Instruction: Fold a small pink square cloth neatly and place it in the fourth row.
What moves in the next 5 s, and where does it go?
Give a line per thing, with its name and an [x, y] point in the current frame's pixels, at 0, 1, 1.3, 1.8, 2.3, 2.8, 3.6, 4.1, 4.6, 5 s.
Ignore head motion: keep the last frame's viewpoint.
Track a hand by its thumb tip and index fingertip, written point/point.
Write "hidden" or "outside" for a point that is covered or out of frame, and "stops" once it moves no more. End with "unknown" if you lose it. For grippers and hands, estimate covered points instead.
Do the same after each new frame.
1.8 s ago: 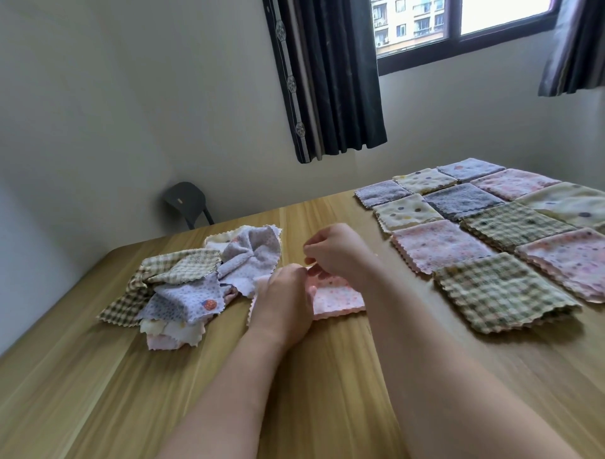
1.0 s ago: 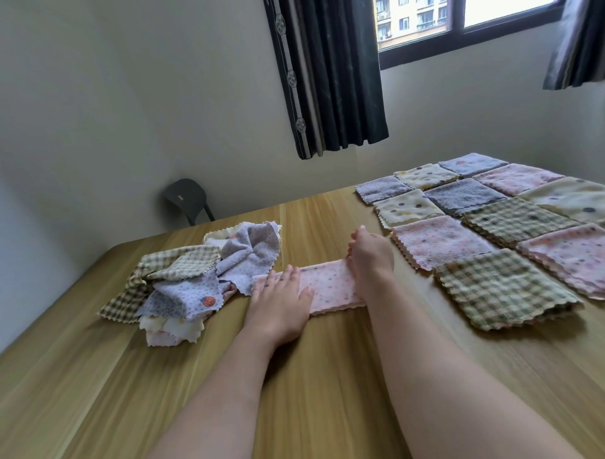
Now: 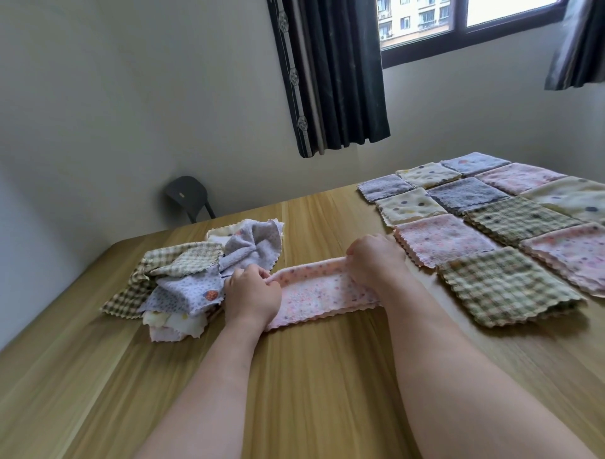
pink dotted cloth: [321, 290] [308, 255] [304, 250] [302, 244] [285, 237] [294, 248] [329, 266] [340, 290] [340, 271] [330, 230]
left hand: [269, 282]/[269, 279] [265, 229]/[285, 225] [275, 222]/[297, 216] [299, 200]/[298, 202] [253, 200]/[256, 193] [251, 226]/[259, 210] [290, 270]/[299, 253] [310, 276]/[314, 266] [322, 296]/[334, 291] [327, 243]/[329, 247]
right hand: [362, 260]/[348, 258] [338, 231]/[309, 244] [313, 234]/[317, 244] [300, 213]/[329, 231] [306, 229]/[321, 234] [319, 202]/[323, 194] [341, 230]/[336, 212] [349, 267]/[351, 255] [354, 280]/[360, 278] [351, 253]/[354, 251]

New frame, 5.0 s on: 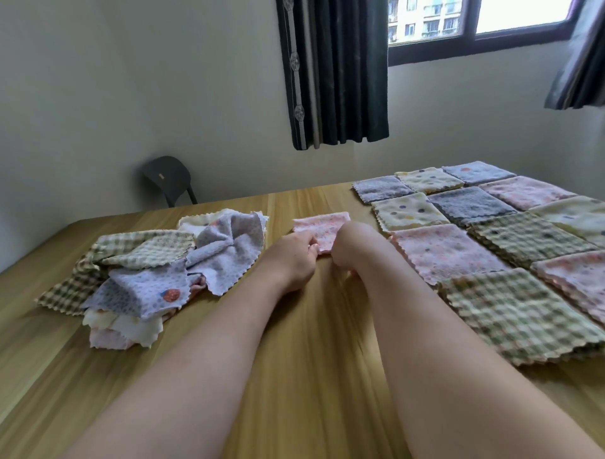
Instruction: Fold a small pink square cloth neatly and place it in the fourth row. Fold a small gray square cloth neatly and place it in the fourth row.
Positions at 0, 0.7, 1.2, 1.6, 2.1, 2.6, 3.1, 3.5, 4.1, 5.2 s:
pink dotted cloth: [321, 230] [321, 195] [330, 195] stops
gray speckled cloth: [227, 248] [227, 248] [227, 248] [227, 248] [227, 248] [227, 248] [217, 263] [260, 240] [278, 227] [287, 252]
left hand: [316, 244]/[317, 248] [322, 206]/[324, 203] [291, 216]/[294, 205] [242, 289]/[252, 268] [170, 370]/[178, 338] [196, 336]/[210, 319] [210, 317]/[200, 279] [216, 241]/[221, 232] [190, 215]/[192, 225] [199, 212]/[202, 215]
right hand: [341, 258]/[344, 256] [340, 213]/[338, 211] [336, 217]/[332, 200] [302, 261]/[302, 236] [270, 296]/[250, 271] [229, 305]/[210, 281] [246, 261]/[241, 252] [274, 202]/[260, 203] [352, 146]/[351, 172] [344, 202]/[354, 212]

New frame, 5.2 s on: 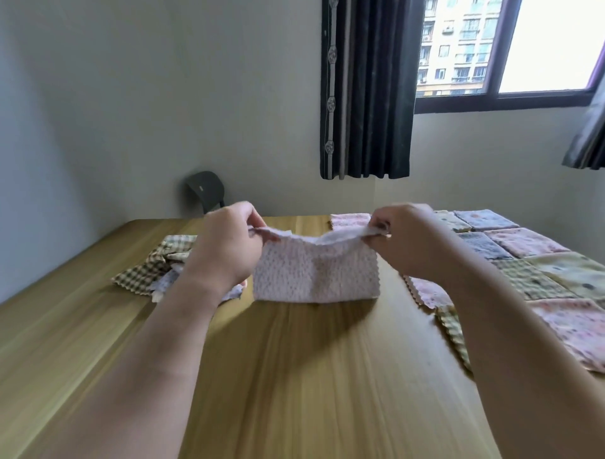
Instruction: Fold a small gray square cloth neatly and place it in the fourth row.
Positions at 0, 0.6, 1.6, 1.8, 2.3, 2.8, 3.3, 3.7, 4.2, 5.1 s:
gray speckled cloth: [317, 266] [327, 317] [328, 319] [327, 322] [327, 320] [325, 319] [317, 312] [321, 312] [329, 316] [319, 267]
left hand: [261, 227]/[264, 230] [267, 335]/[264, 326] [270, 292]/[278, 289] [275, 301]/[276, 288] [260, 297]/[279, 285] [278, 280]/[275, 269] [306, 296]/[292, 278] [296, 294]/[276, 274] [354, 346]/[331, 289] [281, 256]/[293, 242]
right hand: [367, 233]/[374, 242] [381, 336]/[399, 327] [386, 294]/[377, 285] [378, 301]/[370, 292] [380, 292]/[365, 287] [375, 292]/[372, 284] [328, 296]/[336, 277] [354, 291]/[366, 279] [362, 286]/[371, 295] [357, 268]/[344, 239]

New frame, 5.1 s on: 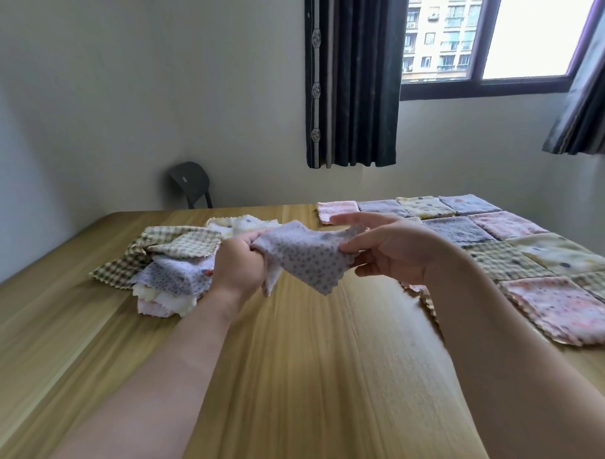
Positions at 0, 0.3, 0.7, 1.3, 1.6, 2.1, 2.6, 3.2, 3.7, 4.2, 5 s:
gray speckled cloth: [304, 255] [298, 266] [294, 276] [310, 266] [318, 261] [293, 269] [290, 269] [294, 270] [305, 276] [308, 277] [307, 263]
left hand: [265, 243]/[277, 229] [283, 231]/[300, 225] [290, 237]/[276, 236] [279, 246]/[288, 250] [312, 254]/[306, 256] [293, 257]/[295, 251] [277, 263]/[282, 259] [286, 246]/[276, 238] [287, 250]/[281, 241] [282, 252]/[302, 239] [272, 234]/[278, 233]
right hand: [341, 253]/[328, 224] [333, 249]/[332, 219] [309, 248]/[302, 225] [325, 225]/[318, 209] [331, 219]/[322, 205] [309, 256]/[298, 238] [311, 253]/[329, 256] [318, 241]/[332, 247] [315, 238]/[345, 249] [314, 237]/[334, 243] [323, 225]/[333, 214]

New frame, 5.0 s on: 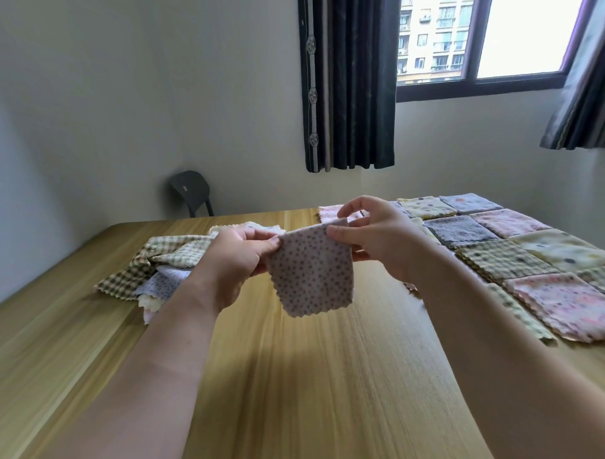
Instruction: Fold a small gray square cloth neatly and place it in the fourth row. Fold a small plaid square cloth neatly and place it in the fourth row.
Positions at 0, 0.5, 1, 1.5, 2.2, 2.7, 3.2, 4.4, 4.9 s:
gray speckled cloth: [312, 269] [320, 286] [328, 313] [335, 300] [345, 257] [353, 239] stops
left hand: [276, 241]/[281, 239] [289, 254]/[285, 255] [315, 305]/[319, 311] [313, 309]/[328, 308] [331, 270]/[338, 260] [331, 260]/[333, 238] [280, 277]/[282, 254] [220, 271]/[209, 268] [214, 268]/[196, 260]
right hand: [327, 230]/[336, 219] [335, 250]/[338, 236] [339, 317]/[350, 315] [359, 299]/[362, 302] [360, 287]/[359, 261] [363, 258]/[367, 242] [362, 275]/[357, 243] [303, 305]/[289, 270] [300, 305]/[286, 272]

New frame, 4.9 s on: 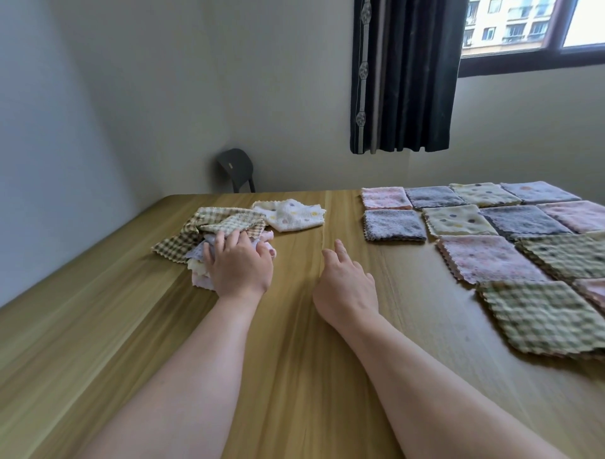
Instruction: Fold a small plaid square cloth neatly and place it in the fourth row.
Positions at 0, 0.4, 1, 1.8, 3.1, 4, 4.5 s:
green and tan plaid cloth: [230, 222] [244, 154] [283, 207] [343, 233] [335, 249] [374, 221] [355, 193]
left hand: [256, 239]/[240, 231] [241, 168]/[230, 129] [283, 136]/[283, 100] [270, 178]/[277, 150] [289, 162]/[289, 169] [292, 175]/[296, 184] [279, 154]/[284, 170]
right hand: [337, 283]/[325, 249] [320, 261]/[319, 232] [277, 220]/[292, 193] [375, 167]/[390, 179] [394, 246]/[393, 247] [421, 151]/[429, 171] [408, 149]/[404, 159]

